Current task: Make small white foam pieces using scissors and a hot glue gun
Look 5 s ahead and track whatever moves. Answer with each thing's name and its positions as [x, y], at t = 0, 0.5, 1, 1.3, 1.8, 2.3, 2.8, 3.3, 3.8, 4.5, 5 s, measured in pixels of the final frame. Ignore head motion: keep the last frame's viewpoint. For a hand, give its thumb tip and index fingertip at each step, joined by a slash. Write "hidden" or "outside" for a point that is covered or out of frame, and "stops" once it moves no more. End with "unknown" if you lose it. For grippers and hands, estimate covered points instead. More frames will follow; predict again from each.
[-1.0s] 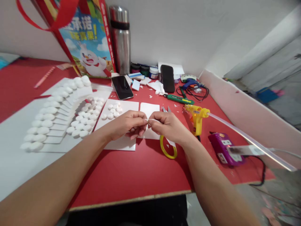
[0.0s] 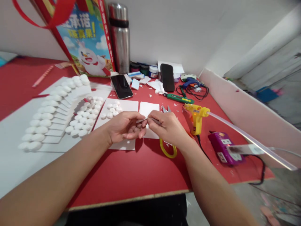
white tissue paper piece: [147, 121] [162, 137] [161, 130] [159, 131] [160, 131] [156, 131] [163, 133] [162, 135] [160, 133] [159, 131] [165, 130]
left hand: [145, 119]/[143, 126] [148, 120]/[143, 125] [149, 117]/[150, 117] [147, 117]/[148, 113] [151, 118]/[155, 114] [149, 113]/[151, 115] [147, 113]/[148, 115] [147, 114]/[148, 117] [147, 116]/[149, 116] [148, 113]/[150, 117] [149, 112]/[151, 116]
right hand: [150, 121]/[150, 127] [150, 119]/[153, 127] [151, 114]/[152, 121] [150, 114]/[149, 122] [152, 114]/[151, 121] [149, 109]/[148, 120] [149, 110]/[151, 113] [147, 114]/[151, 115] [147, 114]/[152, 116] [148, 111]/[153, 114] [152, 108]/[150, 115]

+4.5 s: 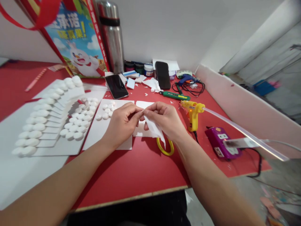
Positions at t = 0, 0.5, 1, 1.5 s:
white tissue paper piece: [155, 129] [161, 128] [160, 129] [152, 125]
right hand: [142, 110]/[148, 112] [147, 106]/[145, 113] [143, 112]/[147, 115] [143, 110]/[146, 114]

